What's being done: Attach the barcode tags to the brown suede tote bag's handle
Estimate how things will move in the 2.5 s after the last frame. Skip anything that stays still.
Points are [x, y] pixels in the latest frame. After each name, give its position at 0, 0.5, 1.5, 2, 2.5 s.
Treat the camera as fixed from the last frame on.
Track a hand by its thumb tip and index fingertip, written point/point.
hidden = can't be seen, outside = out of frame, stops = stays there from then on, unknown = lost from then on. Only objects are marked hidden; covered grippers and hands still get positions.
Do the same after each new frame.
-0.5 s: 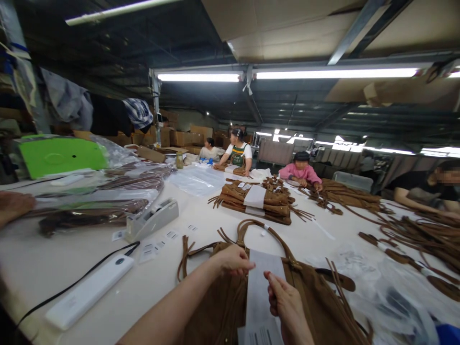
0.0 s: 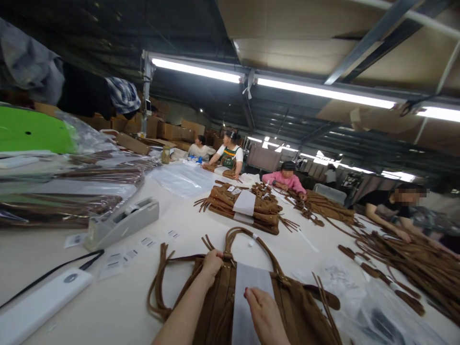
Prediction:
right hand: [249, 287]/[246, 307] [243, 273]/[241, 285] [236, 266]/[231, 267] [240, 284]/[239, 272] [239, 289]/[244, 293]

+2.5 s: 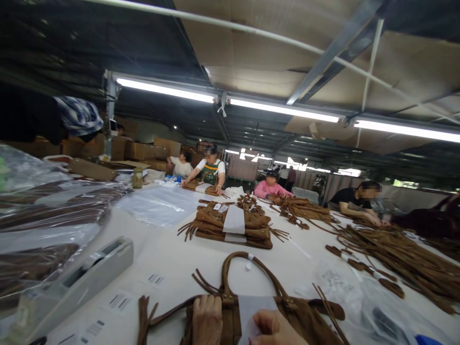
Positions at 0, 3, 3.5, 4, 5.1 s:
gray rectangular barcode tag: hidden hidden hidden [234, 316] [232, 336]

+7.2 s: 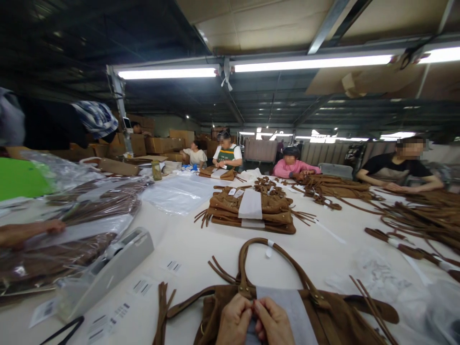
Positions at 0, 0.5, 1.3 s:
gray rectangular barcode tag: [252, 331] [253, 327] outside
left hand: [251, 309]/[253, 320] [241, 313]/[246, 293] [227, 344]/[237, 321]
right hand: [254, 302]/[252, 314] [269, 310]/[263, 303] outside

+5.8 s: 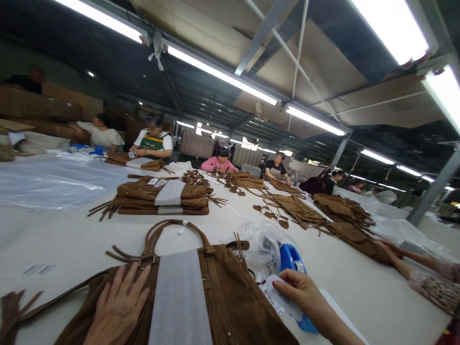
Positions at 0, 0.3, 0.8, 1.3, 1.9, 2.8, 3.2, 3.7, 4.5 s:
white rounded barcode tag with string: [285, 297] [227, 328] outside outside [177, 319] [174, 293] [169, 294] [171, 295] [160, 286]
left hand: [144, 288]/[150, 268] [207, 285]/[214, 322] [197, 325]/[199, 308] [177, 298]/[179, 294] [150, 264]/[154, 261] [136, 264]/[136, 260] [131, 267]/[140, 260] [139, 265]/[146, 259] [124, 256]/[130, 250]
right hand: [275, 280]/[277, 286] [224, 314]/[224, 319] unknown

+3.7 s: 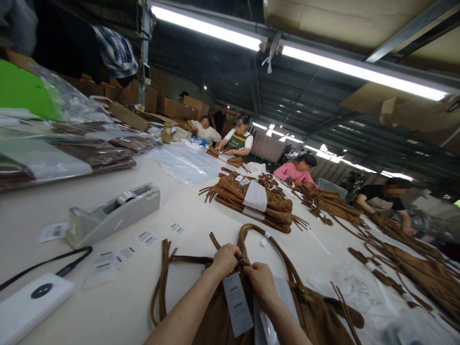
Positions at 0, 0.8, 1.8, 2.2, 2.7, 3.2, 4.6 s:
white rounded barcode tag with string: [268, 327] [259, 307] [257, 306] [255, 306] [255, 302] [252, 299] [256, 283]
left hand: [236, 263]/[242, 261] [228, 249]/[233, 245] [232, 249]/[233, 255] [231, 250]/[233, 255] [232, 255]/[234, 255] [232, 257]/[232, 257] [242, 267]/[239, 259]
right hand: [247, 268]/[245, 275] [240, 251]/[234, 251] [239, 250]/[236, 254] [240, 249]/[236, 252] [242, 248]/[238, 250] [248, 276]/[250, 267] unknown

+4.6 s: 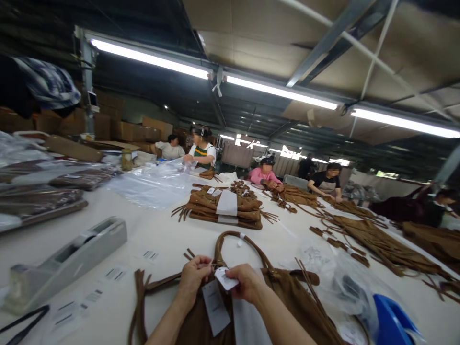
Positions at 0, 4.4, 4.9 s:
white rounded barcode tag with string: [226, 278] [213, 278] [212, 279]
left hand: [213, 268]/[211, 263] [203, 275]/[202, 279] [203, 286]/[201, 290]

